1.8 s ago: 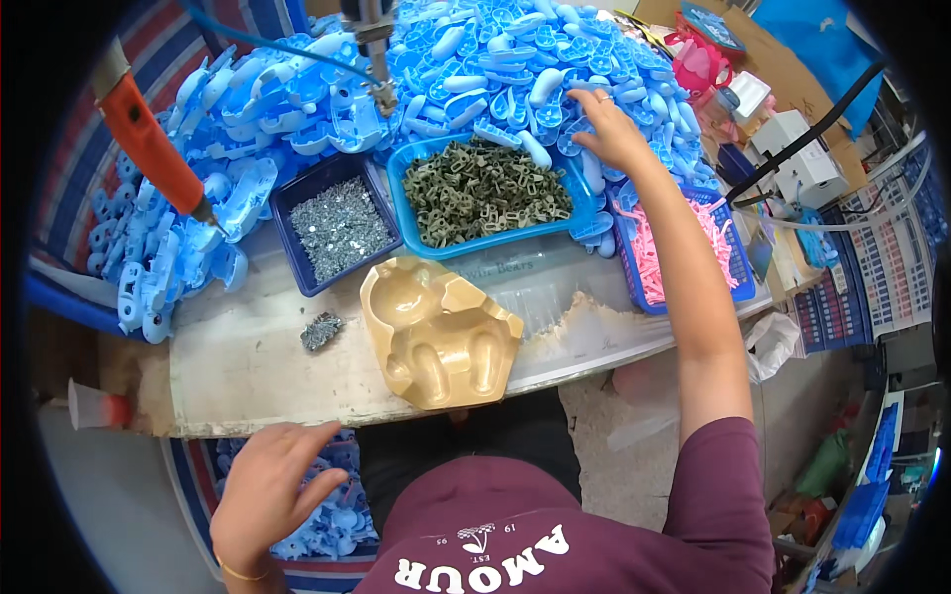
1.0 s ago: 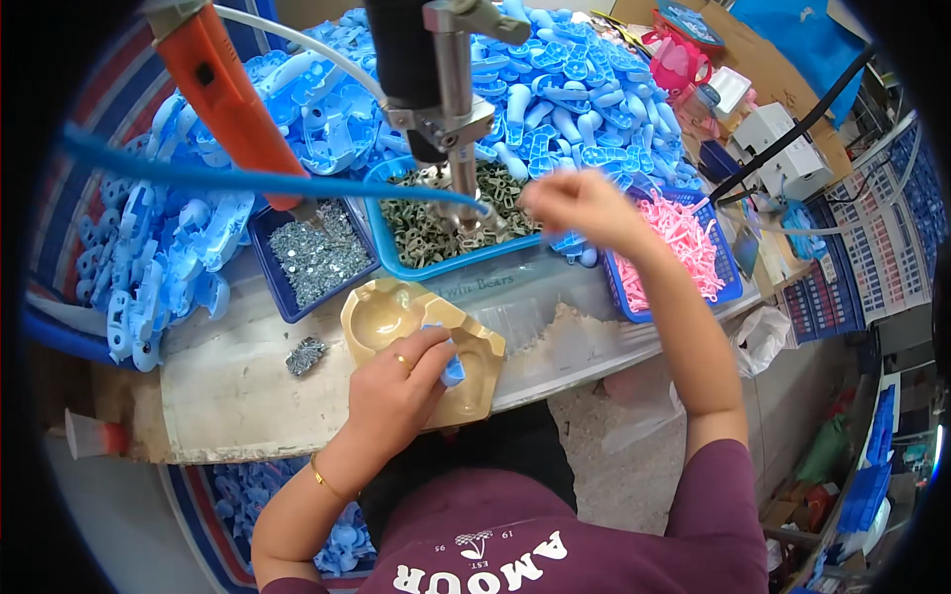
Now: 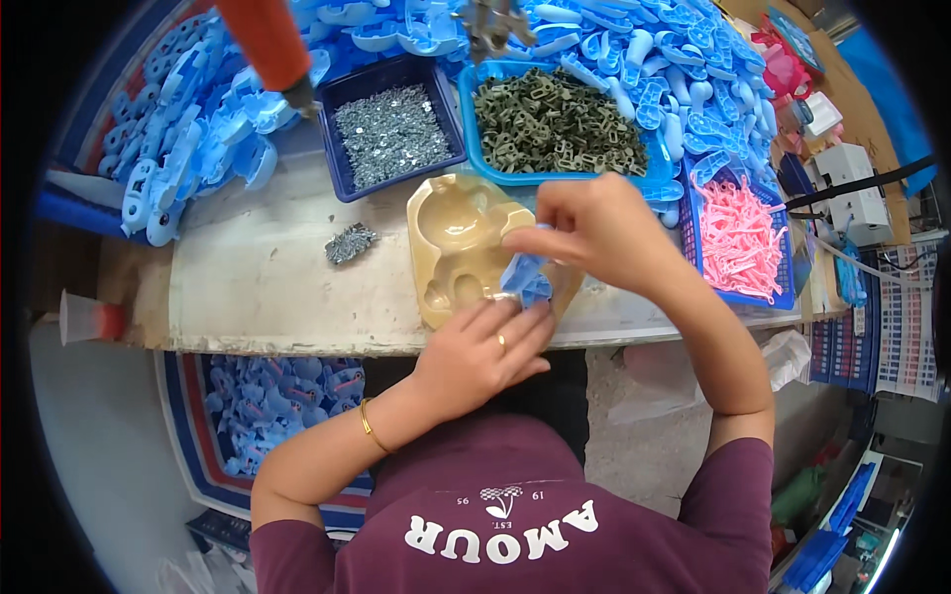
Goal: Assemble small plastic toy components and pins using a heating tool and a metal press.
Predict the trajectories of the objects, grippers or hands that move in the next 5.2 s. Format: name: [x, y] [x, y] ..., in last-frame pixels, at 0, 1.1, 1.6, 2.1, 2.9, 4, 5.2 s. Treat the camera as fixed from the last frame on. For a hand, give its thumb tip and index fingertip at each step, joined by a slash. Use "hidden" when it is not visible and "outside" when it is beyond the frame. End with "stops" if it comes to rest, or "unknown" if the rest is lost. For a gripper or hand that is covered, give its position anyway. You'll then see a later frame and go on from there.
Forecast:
small blue toy leg: [536, 293] [528, 325] stops
small blue toy leg: [519, 272] [472, 309] [477, 327] stops
blue animal-shaped toy shell: hidden [262, 139] [461, 245] [495, 263] [484, 257] stops
small olive green clip: hidden hidden hidden hidden [588, 162] [523, 261] [474, 278]
pink plastic lever with ring end: hidden hidden hidden hidden hidden [635, 232] [486, 287]
left hand: [536, 357]/[545, 322] [245, 146]/[245, 133] [388, 262]/[404, 237] [483, 317]/[497, 253] [516, 317]/[522, 258] [531, 282]/[538, 246] [468, 256]/[479, 266]
right hand: [515, 238]/[546, 231] [478, 277]/[484, 260] [530, 291]/[507, 234] [549, 318]/[548, 237] [585, 174]/[590, 152] [626, 230]/[617, 218] [515, 297]/[503, 263]

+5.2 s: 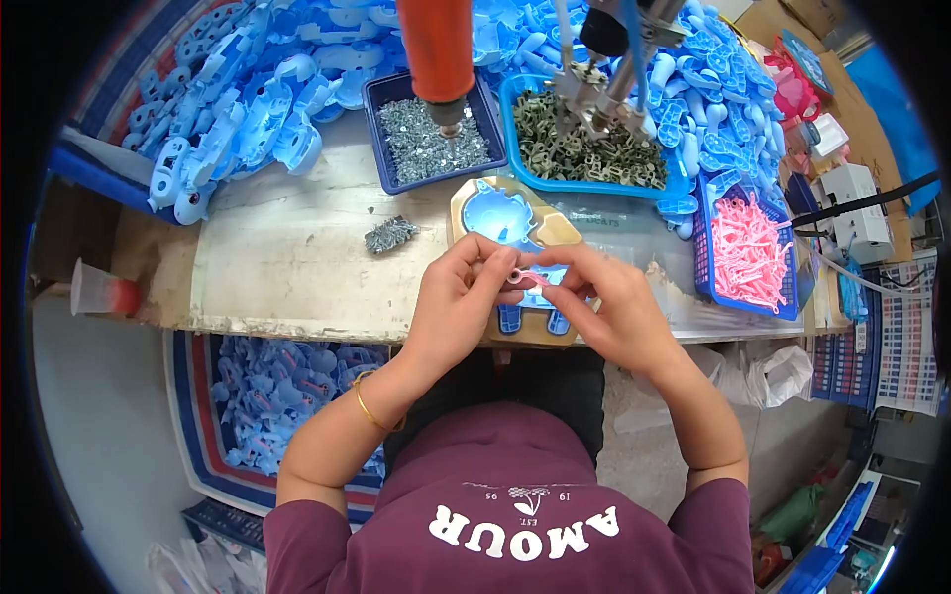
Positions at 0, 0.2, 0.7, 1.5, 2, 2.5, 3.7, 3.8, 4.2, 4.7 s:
orange electric screwdriver: [437, 48] [437, 48] [437, 48] [437, 48] [437, 48] hidden [529, 47] [536, 45] [565, 63] [632, 96]
small olive green clip: [507, 275] [508, 280] [523, 265] [505, 269] hidden hidden [502, 268] stops
pink plastic lever with ring end: [529, 278] [528, 286] [539, 279] [515, 284] [506, 282] [532, 282] [543, 274] stops
left hand: [507, 252]/[515, 263] [506, 253]/[515, 271] [450, 214]/[467, 214] [470, 262]/[482, 245] [494, 323]/[507, 287] [496, 323]/[509, 286] [440, 159]/[432, 154] [436, 156]/[425, 155] [509, 228]/[492, 209] [543, 271]/[521, 249]
right hand: [547, 293]/[538, 261] [545, 300]/[535, 271] [543, 283]/[543, 271] [522, 285]/[526, 277] [522, 286]/[521, 277] [560, 289]/[566, 281] [435, 74]/[449, 44] [452, 61]/[459, 35] [490, 118]/[461, 69] [533, 143]/[514, 107]

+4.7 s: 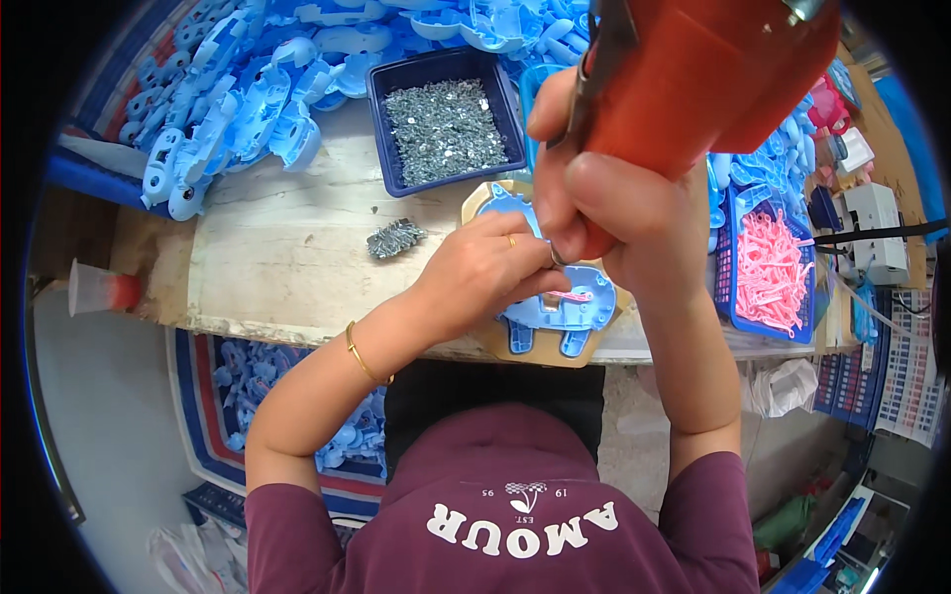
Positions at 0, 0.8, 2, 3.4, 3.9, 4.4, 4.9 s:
orange electric screwdriver: [676, 104] [716, 183] hidden outside stops
black and metal press tool with blue hose: [610, 64] [610, 64] [707, 92] [660, 4] stops
blue animal-shaped toy shell: [547, 282] [547, 282] [547, 282] [324, 418] hidden hidden hidden
pink plastic lever with ring end: [569, 296] [569, 296] [569, 296] [318, 412] hidden hidden hidden
small blue toy leg: hidden hidden hidden [764, 87] [716, 112] [604, 285] [582, 318]
left hand: [561, 288]/[539, 264] [553, 332]/[550, 300] [512, 339]/[539, 307] [302, 445]/[295, 405] [491, 377]/[534, 328] [570, 329]/[605, 297] [549, 356]/[584, 337]
right hand: [568, 167]/[544, 114] [622, 224]/[620, 192] unknown

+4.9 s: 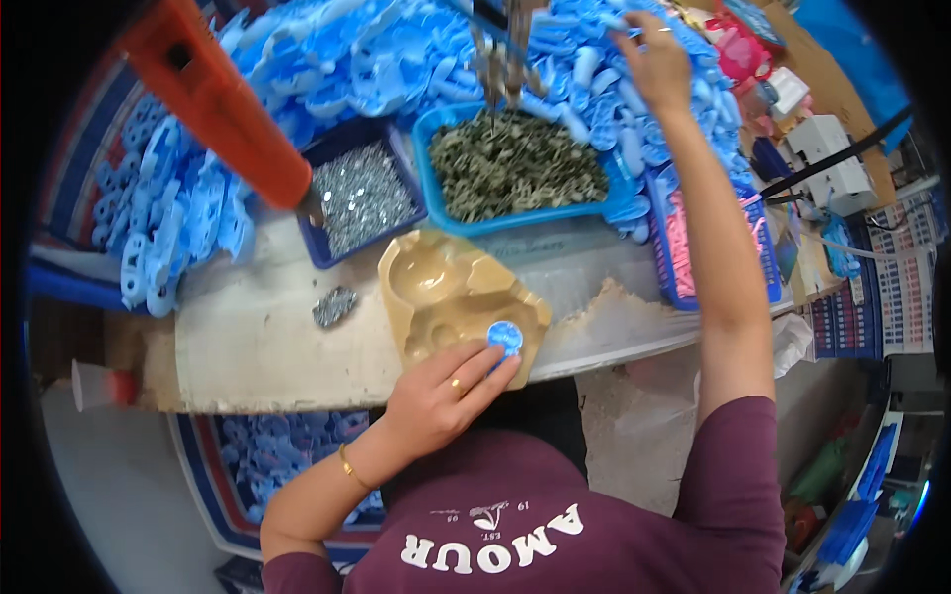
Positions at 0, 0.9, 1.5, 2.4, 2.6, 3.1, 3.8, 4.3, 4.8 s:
small blue toy leg: [504, 342] [505, 364] stops
small blue toy leg: [627, 33] [447, 358] [455, 370] stops
blue animal-shaped toy shell: hidden [195, 228] [186, 261] [461, 306] stops
small olive green clip: hidden hidden hidden hidden hidden hidden [547, 217] [494, 307] [483, 306]
pink plastic lever with ring end: hidden hidden hidden hidden hidden hidden hidden [698, 206] [724, 207]
left hand: [491, 382]/[513, 358] [234, 264]/[227, 246] [177, 313]/[178, 299] [455, 368]/[454, 334] [490, 359]/[484, 297] [489, 356]/[483, 299] [497, 315]/[500, 261] [492, 321]/[499, 306] [480, 311]/[488, 301]
right hand: [613, 39]/[619, 17] [452, 336]/[449, 306] [453, 310]/[450, 298] [524, 351]/[500, 295] [521, 349]/[498, 295] [519, 344]/[503, 301] [555, 212]/[546, 208] [699, 213]/[696, 202] [728, 209]/[732, 201]

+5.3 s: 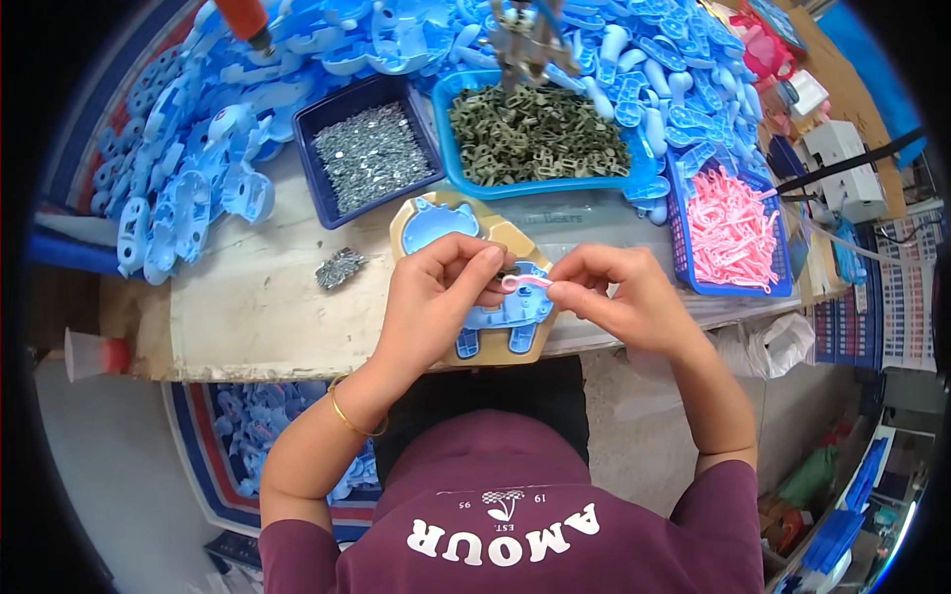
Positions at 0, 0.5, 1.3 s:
small olive green clip: [505, 270] [495, 272] [456, 286]
pink plastic lever with ring end: [528, 281] [514, 279] [469, 298]
left hand: [493, 251]/[504, 256] [479, 255]/[494, 263] [390, 256]/[403, 243]
right hand: [553, 290]/[553, 284] [538, 286]/[538, 278] [477, 301]/[480, 290]

